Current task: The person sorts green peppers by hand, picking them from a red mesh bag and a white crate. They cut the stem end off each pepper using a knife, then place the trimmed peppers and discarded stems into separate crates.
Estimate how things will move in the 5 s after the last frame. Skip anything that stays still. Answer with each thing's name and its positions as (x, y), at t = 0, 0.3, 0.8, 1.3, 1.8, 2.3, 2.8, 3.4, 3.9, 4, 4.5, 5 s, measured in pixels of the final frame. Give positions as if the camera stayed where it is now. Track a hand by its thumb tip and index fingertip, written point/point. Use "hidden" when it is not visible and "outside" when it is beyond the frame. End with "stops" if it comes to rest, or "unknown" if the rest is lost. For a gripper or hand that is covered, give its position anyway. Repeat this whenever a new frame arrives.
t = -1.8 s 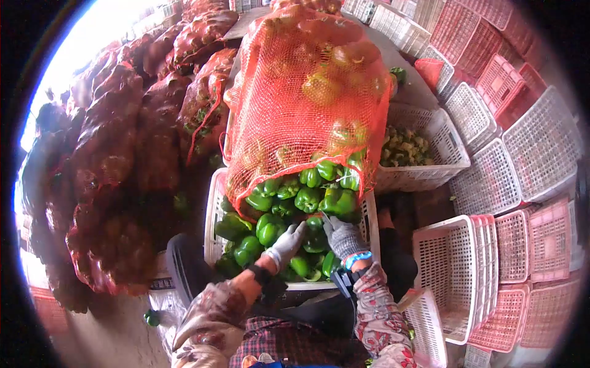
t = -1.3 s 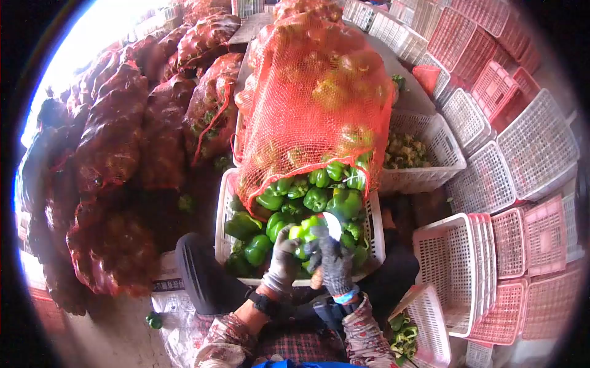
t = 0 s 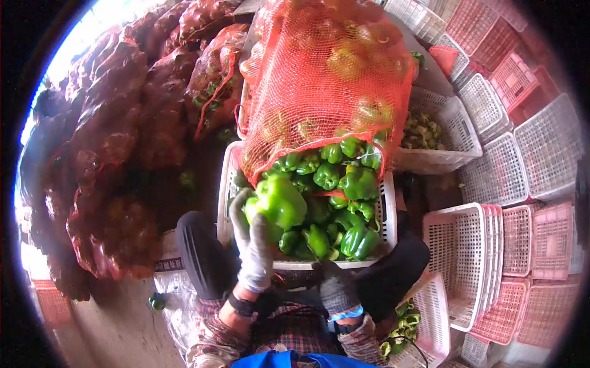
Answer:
curved knife with wooden handle: hidden (331, 235) (334, 243) (337, 250) (339, 257) (330, 262) (254, 210) (327, 246) (364, 240) (355, 243) (341, 237) (333, 226)
green bell pepper: (277, 204) (307, 240) (319, 278) (349, 257) (323, 261) (320, 279) (229, 250) (302, 262) (445, 117) (441, 125) hidden hidden
green bell pepper: (289, 205) (289, 205) (289, 205) (289, 205) (289, 205) (289, 205) (289, 205) (289, 205) (289, 205) (289, 205) (298, 199) (311, 241)
left hand: (263, 214)/(248, 191) (308, 264)/(285, 208) (309, 286)/(313, 259) (279, 254)/(286, 226) (309, 264)/(305, 248) (313, 274)/(321, 270) (238, 257)/(234, 242) (310, 269)/(307, 252) (379, 116)/(363, 123) (317, 170)/(307, 169) (306, 216)/(280, 178) (307, 261)/(310, 218)
right hand: (315, 268)/(318, 265) (294, 271)/(328, 215) (329, 299)/(318, 266) (339, 269)/(349, 239) (313, 282)/(339, 241) (311, 300)/(324, 253) (251, 227)/(244, 211) (316, 249)/(312, 254) (350, 239)/(360, 229) (350, 242)/(356, 231) (332, 243)/(322, 242) (322, 261)/(323, 221)

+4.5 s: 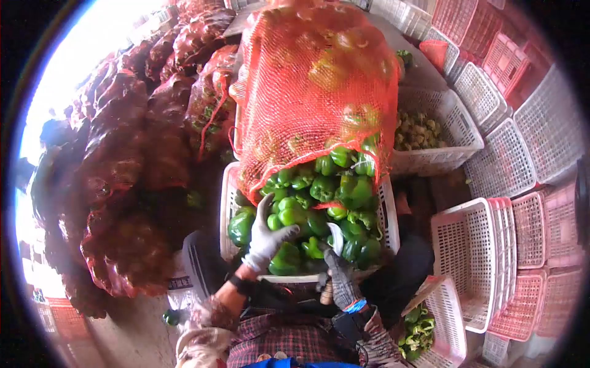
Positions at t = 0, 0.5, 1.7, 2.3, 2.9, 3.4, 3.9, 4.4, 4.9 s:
curved knife with wooden handle: (336, 248) (318, 239) (312, 247) (354, 241) (312, 239) (326, 260) (444, 129) (408, 246) (416, 244)
green bell pepper: (291, 213) (301, 253) (300, 263) (277, 252) (292, 254) (306, 277) (433, 129) hidden hidden
green bell pepper: (361, 250) (361, 250) (361, 250) (361, 250) (361, 250) (361, 250) (361, 250) (361, 250) (372, 234)
left hand: (298, 230)/(272, 195) (292, 274)/(298, 232) (305, 278)/(296, 241) (268, 243)/(284, 233) (296, 271)/(282, 229) (314, 297)/(315, 257) (298, 241)/(297, 212) (345, 258)/(362, 245) (374, 234)/(372, 212)
right hand: (326, 254)/(318, 254) (309, 273)/(310, 234) (292, 280)/(305, 237) (336, 269)/(336, 252) (293, 263)/(301, 231) (316, 272)/(310, 259) (425, 135)/(432, 131) (403, 251)/(396, 254) (403, 250)/(404, 251)

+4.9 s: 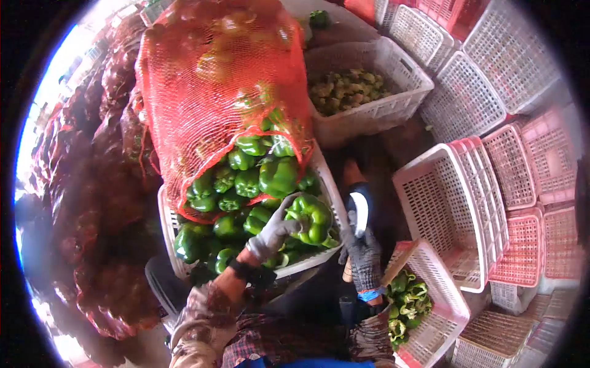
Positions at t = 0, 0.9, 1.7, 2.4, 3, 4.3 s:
curved knife with wooden handle: (360, 221) (234, 271) (244, 291) (269, 253) (298, 248) (265, 257)
green bell pepper: (310, 219) (203, 275) (204, 252) (248, 267) (237, 265) (253, 278)
left hand: (303, 223)/(302, 195) (195, 305)/(189, 237) (181, 264)/(192, 238) (259, 294)/(233, 246) (209, 267)/(239, 247) (238, 273)/(258, 252)
right hand: (345, 232)/(347, 232) (234, 290)/(248, 288) (245, 306)/(242, 289) (249, 301)/(268, 246) (289, 291)/(290, 241) (254, 280)/(254, 255)

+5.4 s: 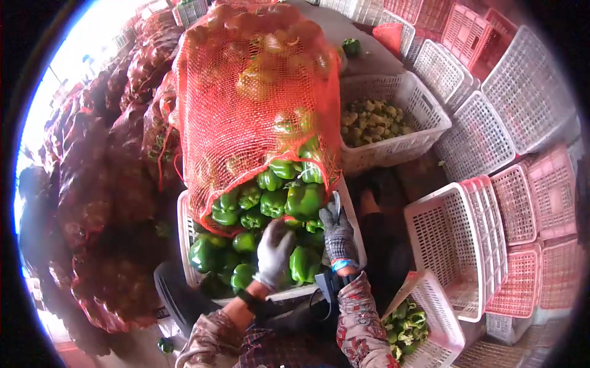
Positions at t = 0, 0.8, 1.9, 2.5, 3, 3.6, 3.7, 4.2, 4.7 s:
curved knife with wooden handle: (336, 208) (297, 267) hidden (328, 315) (278, 322) (336, 332) (350, 318) hidden hidden
large green pepper with yellow patch: (305, 201) (277, 240) (308, 288) (249, 303) (244, 316) (230, 290) (266, 321) (402, 350) (397, 345)
left hand: (293, 233)/(288, 221) (248, 251)/(255, 232) (307, 308)/(282, 264) (229, 320)/(216, 267) (255, 343)/(212, 313) (199, 303)/(205, 276) (237, 337)/(232, 292) (385, 363)/(403, 332) (407, 352)/(415, 336)
right hand: (322, 213)/(332, 200) (285, 270)/(290, 257) (341, 292)/(350, 280) (319, 342)/(311, 334) (270, 341)/(277, 331) (313, 331)/(315, 323) (324, 334)/(325, 330) outside/(398, 346) outside/(391, 362)

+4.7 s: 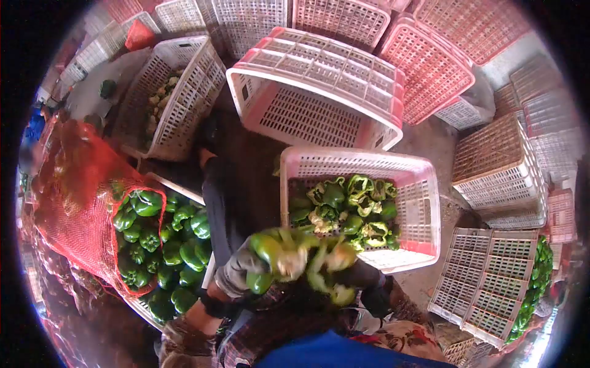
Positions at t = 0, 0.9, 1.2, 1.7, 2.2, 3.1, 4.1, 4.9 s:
curved knife with wooden handle: hidden (335, 226) (335, 240) hidden hidden hidden hidden (157, 221)
large green pepper with yellow patch: (281, 258) (303, 223) (301, 236) (304, 247) (328, 230) (102, 79) hidden hidden
large green pepper with yellow stripe: (146, 202) (146, 202) (146, 202) (146, 202) (146, 202) (146, 202) (145, 201) (140, 249)
left hand: (265, 268)/(288, 234) (303, 250)/(264, 196) (305, 261)/(288, 208) (288, 236)/(313, 217) (331, 246)/(328, 219) (166, 243)/(163, 230) (132, 204)/(134, 203) (127, 275)/(131, 256)
right hand: (333, 276)/(317, 270) (302, 241)/(315, 217) (295, 257)/(306, 235) (324, 263)/(318, 229) (330, 253)/(337, 219) (107, 78)/(118, 52) (148, 194)/(156, 183) (158, 257)/(152, 221)

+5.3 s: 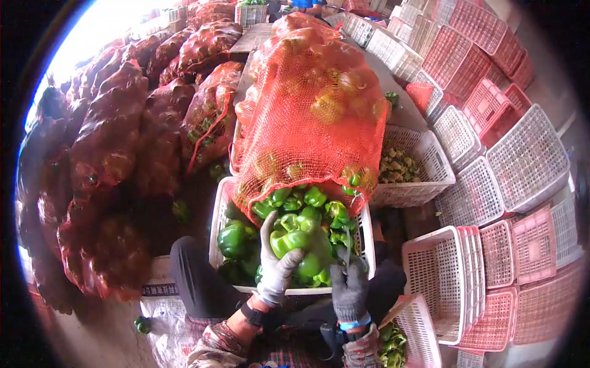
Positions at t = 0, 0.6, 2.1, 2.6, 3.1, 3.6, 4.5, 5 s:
curved knife with wooden handle: (348, 250) (303, 281) hidden (423, 342) (420, 351) (442, 358) (378, 241) (312, 257)
large green pepper with yellow stripe: (300, 243) (291, 249) (414, 326) (416, 346) (410, 348) (429, 355) hidden hidden
green bell pepper: hidden (310, 217) (310, 217) (310, 217) (310, 217) (310, 217) (312, 216) (294, 249)
left hand: (301, 254)/(276, 215) (274, 245)/(269, 229) (430, 330)/(433, 312) (407, 359)/(441, 336) (417, 349)/(419, 345) (410, 347)/(413, 338) (320, 222)/(304, 209) (291, 264)/(282, 224)
right hand: (334, 268)/(339, 255) (300, 290)/(306, 289) outside (409, 342)/(425, 335) (407, 349)/(425, 341) (433, 355)/(446, 349) (374, 252)/(376, 253) (309, 275)/(308, 273)

